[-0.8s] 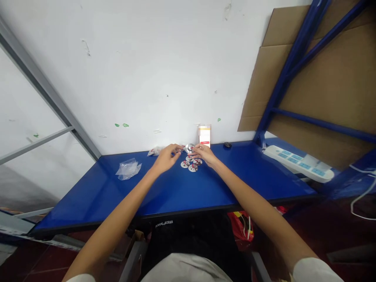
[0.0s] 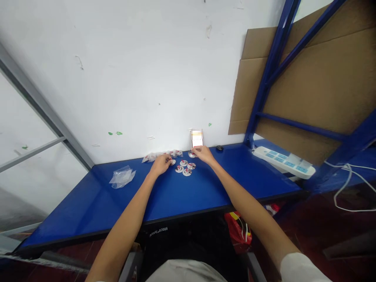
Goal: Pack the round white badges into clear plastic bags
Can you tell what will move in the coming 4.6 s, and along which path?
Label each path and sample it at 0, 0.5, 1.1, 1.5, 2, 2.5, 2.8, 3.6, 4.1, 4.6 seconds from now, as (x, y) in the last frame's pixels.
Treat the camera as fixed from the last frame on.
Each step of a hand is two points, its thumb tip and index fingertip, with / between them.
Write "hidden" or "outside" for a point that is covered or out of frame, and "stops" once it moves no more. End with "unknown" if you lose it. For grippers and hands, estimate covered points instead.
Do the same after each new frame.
clear plastic bag: (148, 158) (148, 158) (148, 157) (147, 157) (151, 147) (179, 152) (180, 153) (177, 153) (178, 156) (177, 157)
round white badge: hidden hidden hidden hidden (150, 150) (176, 155) (178, 156) (172, 153) (175, 158) (175, 158)
left hand: (172, 161)/(172, 163) (174, 158)/(175, 162) (151, 158)/(150, 153) (147, 161)/(148, 156) (149, 150)/(149, 149) (180, 156)/(179, 154) (181, 157)/(183, 155) (170, 148)/(171, 150) stops
right hand: (191, 150)/(191, 153) (190, 156)/(187, 159) (194, 152)/(189, 154) (194, 153)/(189, 154) (190, 152)/(185, 152) (184, 154)/(183, 144) (187, 151)/(185, 145) (181, 157)/(181, 155) (178, 158)/(178, 159) (176, 159)/(176, 161)

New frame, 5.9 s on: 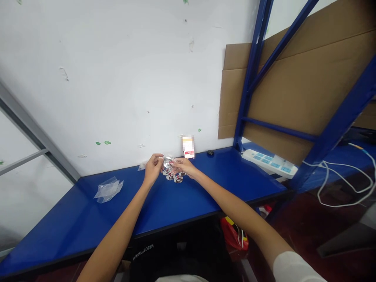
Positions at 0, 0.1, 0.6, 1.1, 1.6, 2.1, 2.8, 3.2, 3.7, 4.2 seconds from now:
clear plastic bag: (167, 163) (168, 163) (167, 161) (164, 159) (142, 158) (106, 187) hidden hidden hidden hidden
round white badge: (167, 164) (168, 163) (169, 163) (171, 163) (175, 161) (176, 159) (176, 162) (171, 163) (163, 173) (163, 175)
round white badge: (167, 164) (168, 163) (169, 163) (171, 163) (175, 162) (176, 159) (177, 162) (176, 163) (180, 160) (181, 163)
left hand: (165, 158)/(164, 157) (165, 158)/(164, 156) (163, 157)/(162, 156) (159, 156)/(159, 154) (135, 155)/(133, 155) (100, 184)/(93, 184) (175, 166)/(178, 162) (169, 164)/(171, 164) (164, 172)/(163, 173) (165, 173)/(165, 175)
right hand: (170, 164)/(169, 164) (170, 163)/(170, 162) (171, 165)/(171, 164) (171, 165)/(170, 164) (174, 162)/(174, 160) (174, 160)/(174, 158) (172, 166)/(173, 164) (174, 161)/(174, 164) (181, 158)/(180, 158) (182, 162)/(177, 161)

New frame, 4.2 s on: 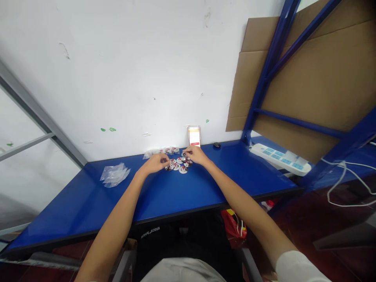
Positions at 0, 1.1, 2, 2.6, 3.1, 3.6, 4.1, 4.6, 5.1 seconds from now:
left hand: (170, 163)/(170, 165) (168, 157)/(167, 162) (148, 152)/(148, 148) (146, 159)/(147, 152) (148, 157)/(148, 152) (149, 156)/(148, 152) (147, 154)/(147, 151) (150, 152)/(146, 150) (150, 154)/(149, 152)

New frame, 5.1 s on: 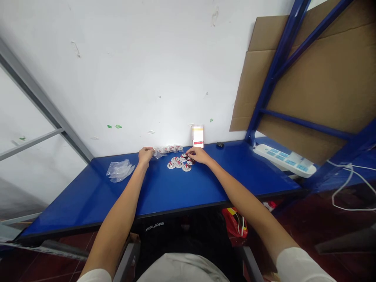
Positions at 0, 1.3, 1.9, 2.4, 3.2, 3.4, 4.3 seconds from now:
clear plastic bag: (156, 154) (183, 147) (187, 146) (185, 144) (180, 149) (171, 146) (131, 158)
round white badge: hidden (186, 145) (184, 149) (176, 151) hidden hidden hidden
round white badge: hidden (186, 145) (184, 149) (176, 151) hidden hidden hidden
left hand: (154, 151)/(153, 149) (178, 150)/(179, 149) (177, 151)/(180, 151) (175, 151)/(173, 151) (177, 150)/(172, 153) (168, 148)/(167, 150) unknown
right hand: (190, 155)/(186, 154) (189, 141)/(186, 143) (190, 140)/(190, 141) (194, 138)/(193, 139) (185, 147)/(187, 147) (185, 149)/(185, 147) (184, 153)/(182, 151)

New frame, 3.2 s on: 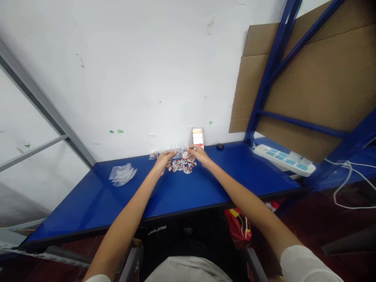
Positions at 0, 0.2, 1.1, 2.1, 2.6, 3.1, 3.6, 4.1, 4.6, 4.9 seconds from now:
clear plastic bag: (180, 152) (172, 149) (132, 162) stops
round white badge: hidden hidden hidden (175, 155) (175, 155) (169, 154) (169, 155) (166, 156) (169, 159) (170, 159)
round white badge: hidden hidden hidden (178, 155) (182, 155) (186, 154) (185, 155) (184, 160) stops
left hand: (178, 153)/(173, 156) (169, 151)/(168, 153) unknown
right hand: (186, 150)/(187, 150) (185, 151)/(185, 150) (185, 156)/(183, 154) (180, 159)/(175, 158) (182, 158)/(182, 158) (187, 154)/(186, 153) (186, 154)/(185, 153) (186, 160)/(182, 160) stops

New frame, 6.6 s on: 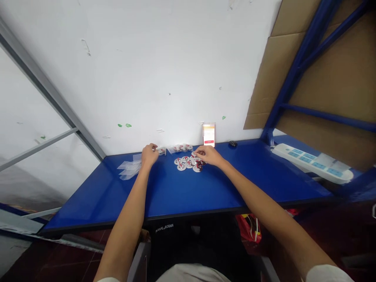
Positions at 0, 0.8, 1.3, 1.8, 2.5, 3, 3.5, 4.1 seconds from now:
clear plastic bag: (159, 150) (159, 148) (180, 147) (186, 150) (187, 152) (185, 150) (185, 153) (181, 150)
round white badges: (159, 150) (158, 149) (177, 148) (183, 151) (184, 152) (183, 150) (184, 154) (187, 154)
left hand: (156, 150)/(157, 147) (154, 144)/(158, 145) (181, 151)/(180, 148) (186, 153)/(188, 150) (185, 151)/(185, 150) (181, 148)/(183, 148) (181, 147)/(182, 150) (172, 141)/(174, 142)
right hand: (196, 154)/(194, 155) (193, 155)/(191, 157) (189, 154)/(190, 146) (192, 155)/(189, 151) (189, 153)/(189, 151) (192, 152)/(193, 148) (188, 157)/(188, 153) (189, 157)/(189, 153)

